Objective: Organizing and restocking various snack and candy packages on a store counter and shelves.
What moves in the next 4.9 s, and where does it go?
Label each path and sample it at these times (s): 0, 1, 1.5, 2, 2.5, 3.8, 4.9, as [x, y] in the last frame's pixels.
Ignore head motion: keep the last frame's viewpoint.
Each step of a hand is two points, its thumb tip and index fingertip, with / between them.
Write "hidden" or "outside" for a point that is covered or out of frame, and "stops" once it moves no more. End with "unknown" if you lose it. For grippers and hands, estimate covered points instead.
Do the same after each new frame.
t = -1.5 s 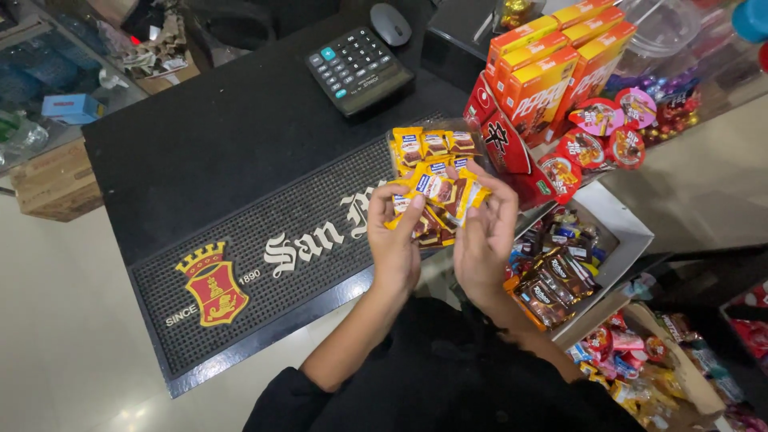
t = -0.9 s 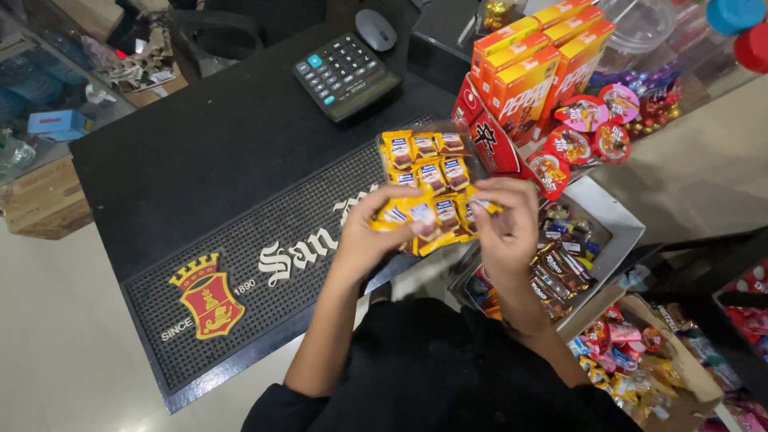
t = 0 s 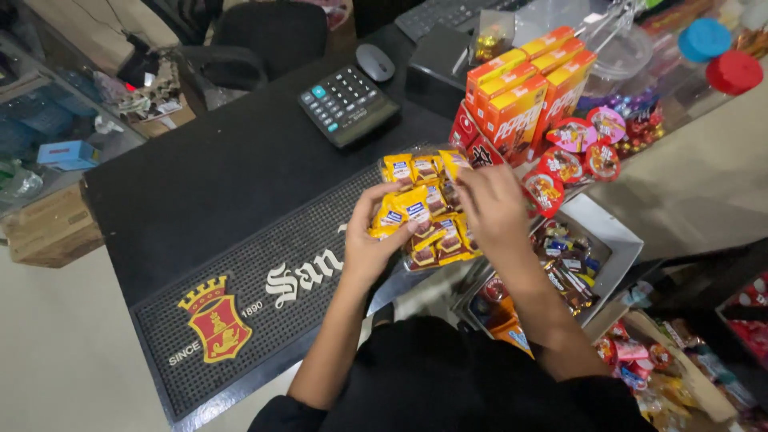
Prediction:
bunch of yellow snack packets: [402, 212] [386, 209] [381, 214] [393, 235] [386, 233] [392, 211] [404, 205]
yellow snack packet: hidden [401, 199] [426, 165] stops
yellow snack packet: hidden hidden [381, 211] [390, 198] [401, 160] [397, 170] [397, 170]
left hand: [417, 223]/[399, 188] [396, 211]/[379, 185] [397, 214]/[379, 187] [386, 208]/[375, 174] [373, 208]/[372, 194] [400, 215]/[379, 184] [403, 214]/[406, 191]
right hand: [458, 187]/[463, 174] [421, 239]/[410, 220] [429, 192]/[426, 177] [400, 213]/[396, 185] [411, 167]/[412, 142] [415, 221]/[414, 211] [421, 227]/[415, 205]

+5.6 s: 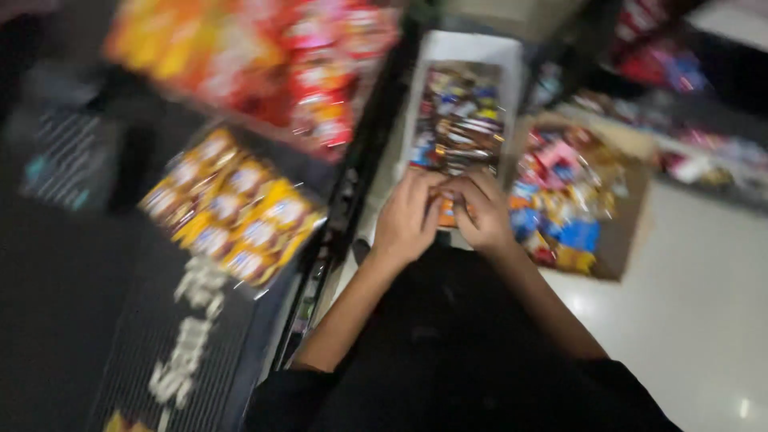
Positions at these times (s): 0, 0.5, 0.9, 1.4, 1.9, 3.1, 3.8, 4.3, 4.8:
left hand: [440, 199]/[440, 177] [506, 236]/[514, 218] [519, 224]/[523, 209] [526, 212]/[527, 203] [528, 215]/[530, 207] [524, 231]/[522, 225] [548, 215]/[555, 211] [536, 211]/[536, 198] [524, 209]/[530, 191]
right hand: [457, 203]/[446, 188] [552, 248]/[546, 241] [555, 210]/[589, 197] [544, 192]/[576, 189] [556, 195]/[593, 184] [509, 233]/[522, 223] [522, 233]/[520, 230] [520, 240]/[520, 229] [553, 230]/[554, 220]

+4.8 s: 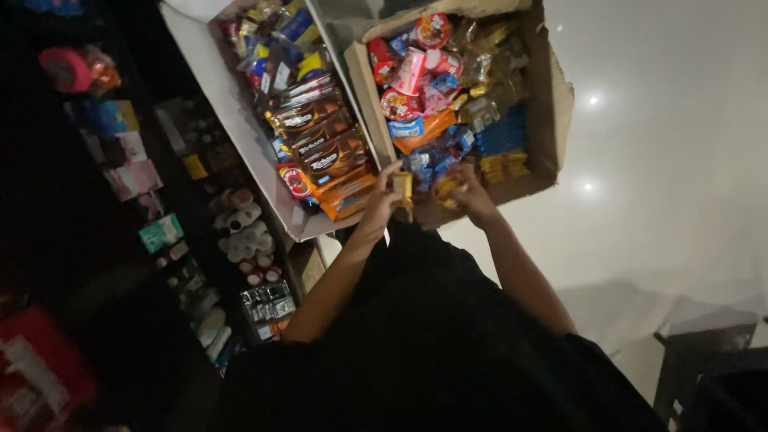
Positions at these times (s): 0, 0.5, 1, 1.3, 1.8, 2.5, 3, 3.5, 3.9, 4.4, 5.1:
handful of yellow snack packets: [446, 190] [336, 259] outside outside outside outside outside outside stops
left hand: [401, 195]/[401, 164] [299, 254]/[318, 222] outside outside outside outside outside outside outside outside outside
right hand: [449, 192]/[451, 170] [335, 276]/[342, 235] outside outside outside outside outside outside outside outside outside

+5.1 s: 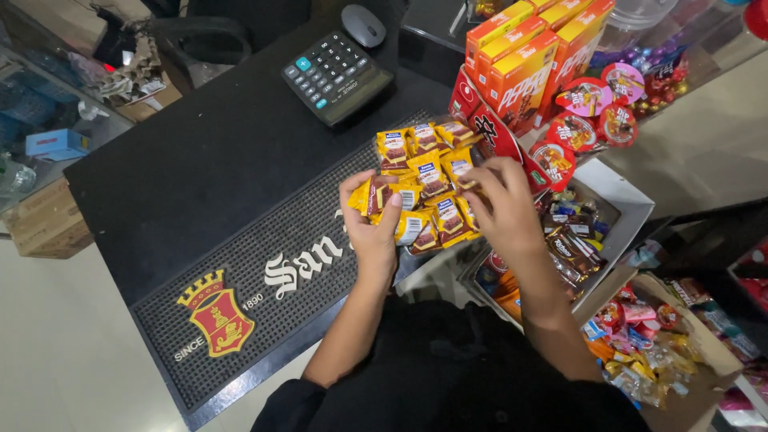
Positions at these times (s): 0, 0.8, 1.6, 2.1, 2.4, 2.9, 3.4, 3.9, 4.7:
handful of yellow snack packets: [385, 203] [391, 209] [376, 200] [377, 202] [384, 205] [390, 203] [401, 213] [391, 223] [401, 230]
yellow snack packet: hidden [417, 233] [460, 185] [476, 203] [474, 201] [478, 207] [480, 206] [476, 201] [476, 201]
yellow snack packet: hidden hidden hidden hidden hidden [413, 206] [430, 228] [439, 244] [451, 222]
left hand: [398, 196]/[371, 176] [405, 203]/[377, 179] [380, 194]/[358, 177] [387, 197]/[362, 181] [396, 200]/[369, 182] [404, 200]/[380, 181] [410, 204]/[399, 186] [415, 216]/[389, 198] [434, 235]/[412, 205]
right hand: [465, 195]/[468, 177] [463, 207]/[463, 192] [475, 210]/[472, 203] [474, 235]/[482, 223] [475, 218]/[476, 202] [476, 217]/[480, 200] [477, 208]/[477, 188] [465, 251]/[466, 236] [453, 244]/[463, 228]

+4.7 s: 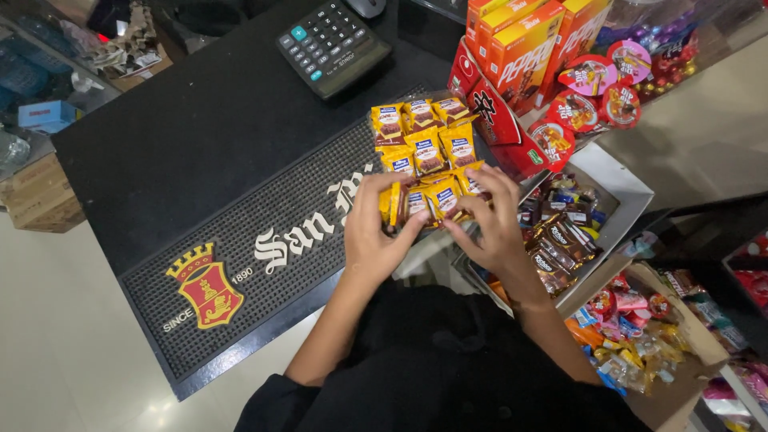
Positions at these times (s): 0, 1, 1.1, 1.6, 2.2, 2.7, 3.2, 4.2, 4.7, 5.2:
handful of yellow snack packets: [392, 204] [420, 192] [421, 191] [403, 212] [375, 199] [401, 173] [386, 169] hidden hidden hidden
left hand: [426, 210]/[404, 178] [448, 205]/[444, 170] [451, 208]/[443, 169] [430, 243]/[418, 168] [400, 204]/[382, 171] [411, 188]/[412, 155] [400, 167]/[401, 169] [454, 183]/[442, 137] [449, 176]/[441, 130] [446, 170]/[438, 126]
right hand: [447, 222]/[457, 205] [471, 198]/[475, 172] [474, 199]/[481, 172] [431, 229]/[435, 191] [448, 213]/[454, 215] [441, 214]/[448, 181] [437, 214]/[451, 179] [461, 161]/[461, 147] [455, 141]/[454, 117] [471, 154]/[460, 126]

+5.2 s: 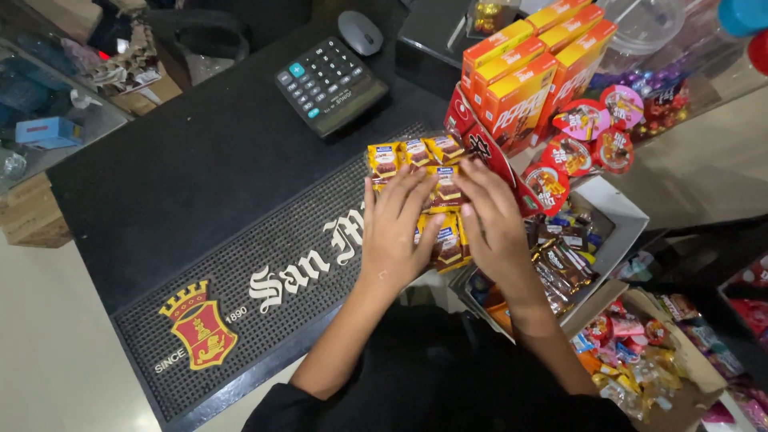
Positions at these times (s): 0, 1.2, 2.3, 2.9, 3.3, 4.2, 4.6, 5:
left hand: [441, 219]/[433, 176] [579, 358]/[594, 344] [599, 383]/[606, 377] [615, 380]/[615, 375] [626, 390]/[635, 386] [577, 397]/[580, 388] [591, 395]/[590, 388] [589, 394]/[587, 390]
right hand: [466, 204]/[455, 177] [592, 408]/[597, 403] [638, 428]/outside outside [659, 398]/[654, 405] [578, 410]/[574, 400] [560, 402]/[568, 389] [556, 398]/[563, 392]

